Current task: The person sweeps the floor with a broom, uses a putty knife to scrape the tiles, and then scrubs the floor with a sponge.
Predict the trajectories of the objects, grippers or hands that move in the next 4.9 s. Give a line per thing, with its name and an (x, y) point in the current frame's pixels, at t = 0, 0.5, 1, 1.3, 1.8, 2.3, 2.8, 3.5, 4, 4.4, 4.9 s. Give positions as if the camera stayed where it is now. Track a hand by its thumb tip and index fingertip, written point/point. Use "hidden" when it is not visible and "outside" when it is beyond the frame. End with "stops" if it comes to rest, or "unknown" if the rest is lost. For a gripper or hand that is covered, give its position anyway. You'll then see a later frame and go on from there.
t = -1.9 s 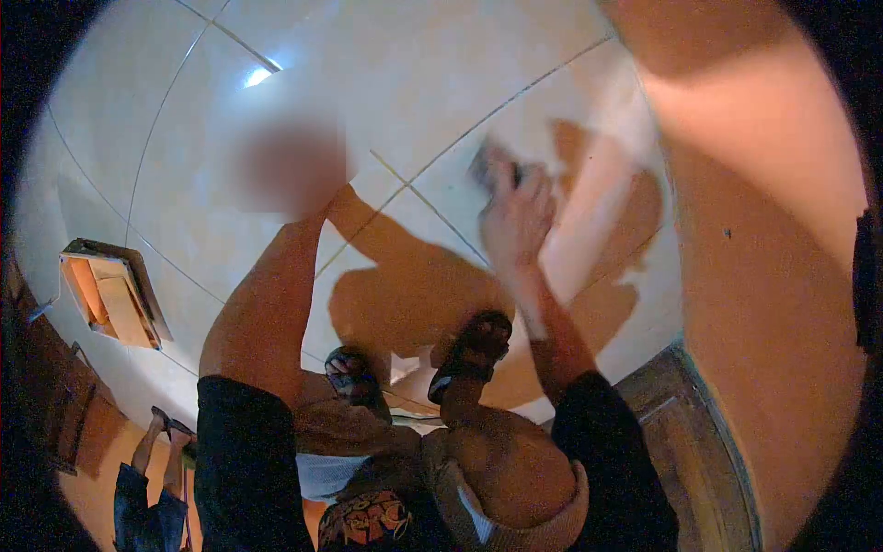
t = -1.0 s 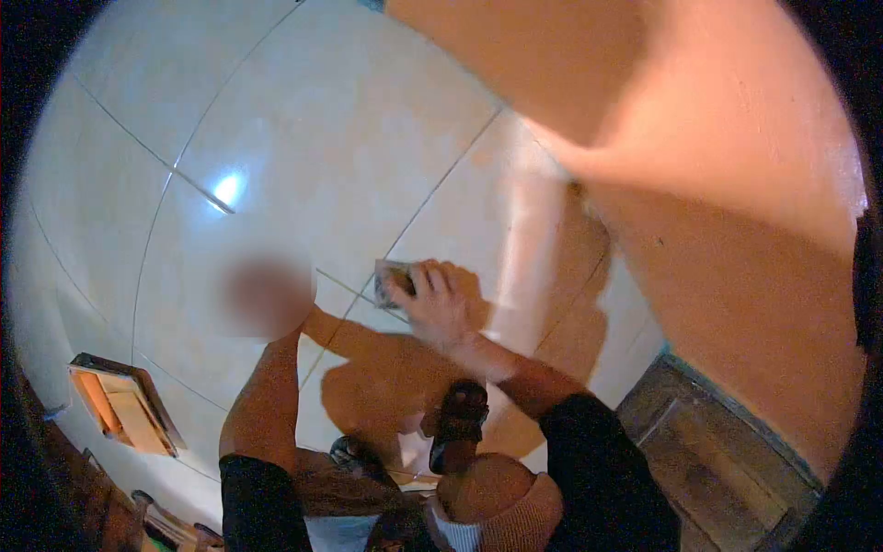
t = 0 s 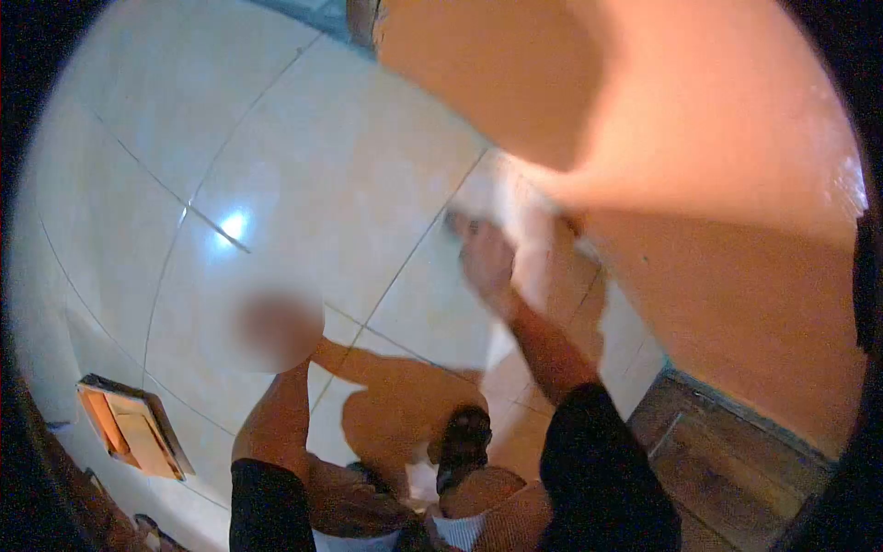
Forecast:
putty knife: (458, 224) (489, 189) (503, 168) (472, 208) (496, 162) (502, 227) (503, 237) (489, 241) (507, 189) (445, 262) (458, 355)
right hand: (463, 238)/(460, 225) (486, 197)/(491, 182) (496, 198)/(496, 179) (483, 229)/(480, 208) (500, 170)/(498, 168) (503, 247)/(505, 226) (507, 234)/(515, 223) (520, 181)/(527, 173) (501, 238)/(505, 227) (459, 279)/(461, 270) (468, 334)/(483, 323)

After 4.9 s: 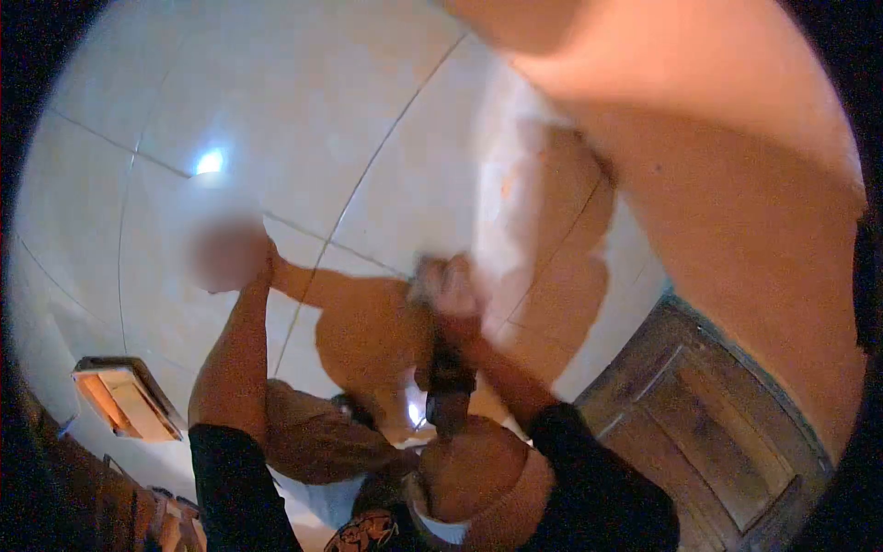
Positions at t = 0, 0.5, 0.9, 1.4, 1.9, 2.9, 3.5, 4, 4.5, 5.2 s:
putty knife: (429, 276) (511, 228) (523, 192) (501, 305) (505, 315) (523, 199) (495, 142) (475, 63) (429, 126) (387, 102)
small sponge: hidden hidden hidden hidden hidden (236, 248) (207, 230) (135, 208) stops
left hand: (224, 224)/(209, 235) (233, 233)/(217, 245) (237, 233)/(220, 243) (237, 234)/(222, 248) (232, 235)/(218, 245) (241, 229)/(222, 244) (248, 226)/(233, 209) (145, 194)/(136, 210) (153, 199)/(143, 211) (148, 167)/(136, 181)
right hand: (439, 251)/(457, 237) (486, 258)/(515, 240) (515, 205)/(528, 188) (509, 280)/(519, 264) (529, 304)/(534, 289) (535, 214)/(538, 196) (494, 155)/(487, 139) (471, 87)/(473, 73) (445, 112)/(462, 97) (409, 100)/(397, 85)

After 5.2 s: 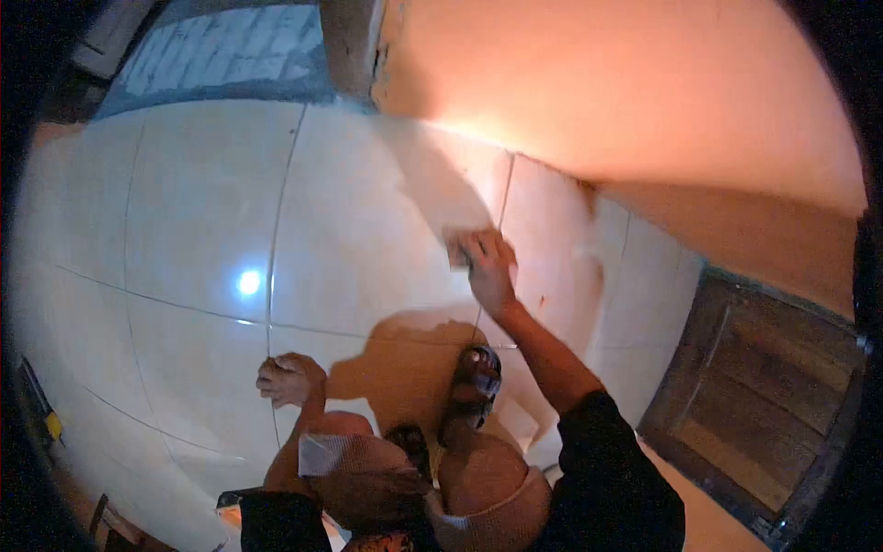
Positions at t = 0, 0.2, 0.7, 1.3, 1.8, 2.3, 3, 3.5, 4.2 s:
putty knife: (462, 248) (472, 167) (470, 232) (494, 195) (495, 172) (474, 194) (502, 181) (502, 196) (479, 164)
left hand: (268, 334)/(257, 345) (281, 358)/(270, 369) (273, 341)/(265, 352) (275, 349)/(267, 360) (276, 346)/(267, 357) (271, 349)/(265, 361) (276, 349)/(267, 361) (277, 352)/(269, 361) (276, 323)/(266, 335)
right hand: (476, 242)/(464, 233) (484, 202)/(479, 194) (483, 229)/(467, 220) (492, 211)/(491, 186) (490, 180)/(492, 165) (483, 185)/(480, 169) (519, 194)/(507, 176) (509, 211)/(500, 188) (471, 179)/(484, 171)

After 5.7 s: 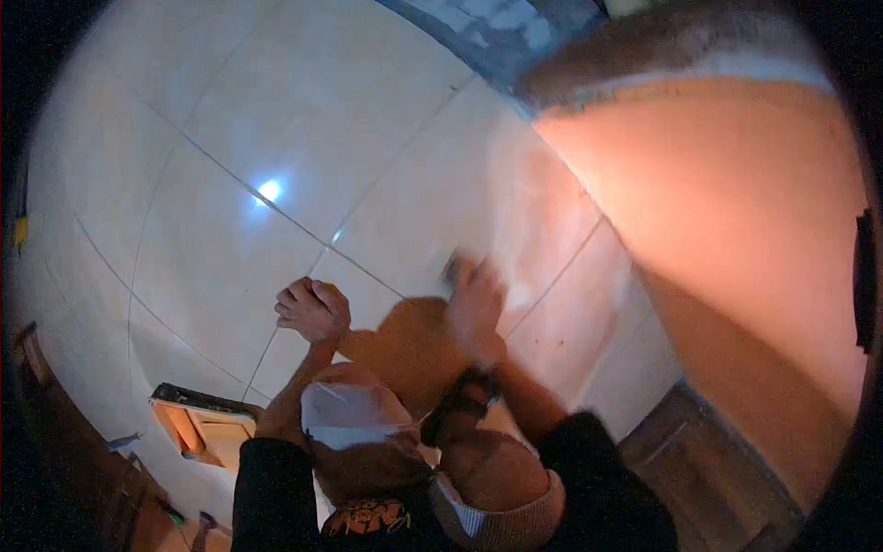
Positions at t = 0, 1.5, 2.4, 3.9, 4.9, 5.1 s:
putty knife: (458, 270) (349, 241) (523, 132) (559, 200) (578, 194) (523, 293)
right hand: (471, 270)/(473, 264) (379, 229)/(383, 203) (517, 166)/(521, 149) (519, 284)/(520, 270) (573, 250)/(572, 241) (554, 269)/(555, 255)

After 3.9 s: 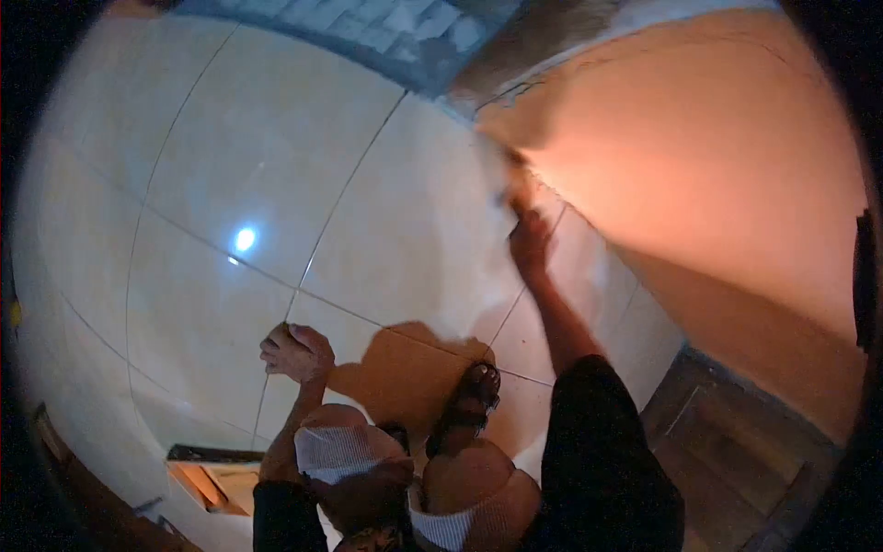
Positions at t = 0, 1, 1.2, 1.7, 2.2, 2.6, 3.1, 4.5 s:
putty knife: (517, 193) (534, 183) (499, 293) (534, 184) (489, 235) (492, 163) (454, 185) (372, 336)
right hand: (495, 285)/(492, 271) (540, 240)/(538, 231) (526, 263)/(524, 249) (545, 232)/(543, 226) (501, 201)/(496, 190) (501, 196)/(502, 188) (464, 178)/(473, 172) (422, 312)/(434, 295)

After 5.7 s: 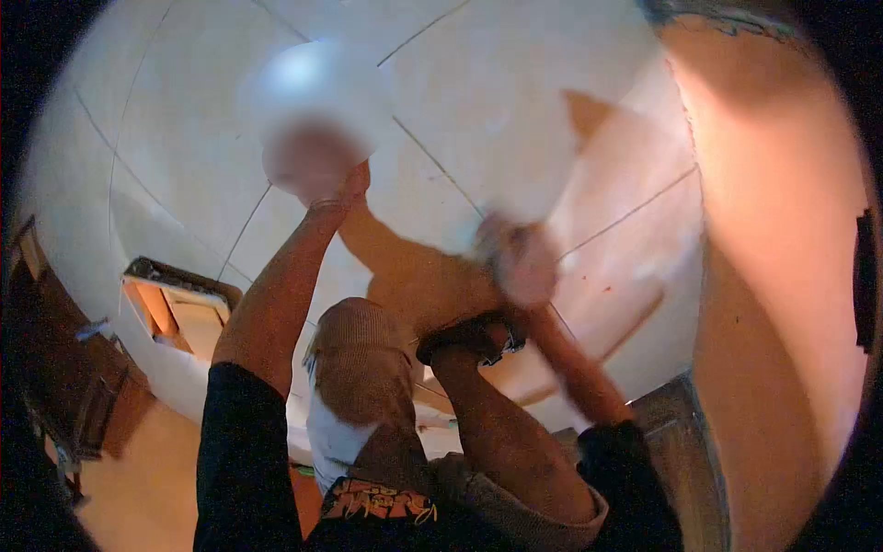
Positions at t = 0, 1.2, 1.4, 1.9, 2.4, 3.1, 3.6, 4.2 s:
putty knife: (493, 235) (342, 158) (327, 341) (303, 272) (252, 168) (323, 179) (531, 297) (420, 357)
left hand: (334, 130)/(313, 128) (263, 314)/(257, 306) (262, 311)/(259, 307) (257, 315)/(252, 311) (266, 312)/(263, 308) (267, 312)/(263, 309) (272, 298)/(260, 295) (271, 307)/(260, 304)
right hand: (517, 234)/(521, 210) (361, 237)/(362, 223) (329, 288)/(331, 265) (312, 258)/(309, 241) (266, 174)/(262, 148) (341, 204)/(339, 184) (484, 310)/(497, 305) (445, 364)/(462, 365)

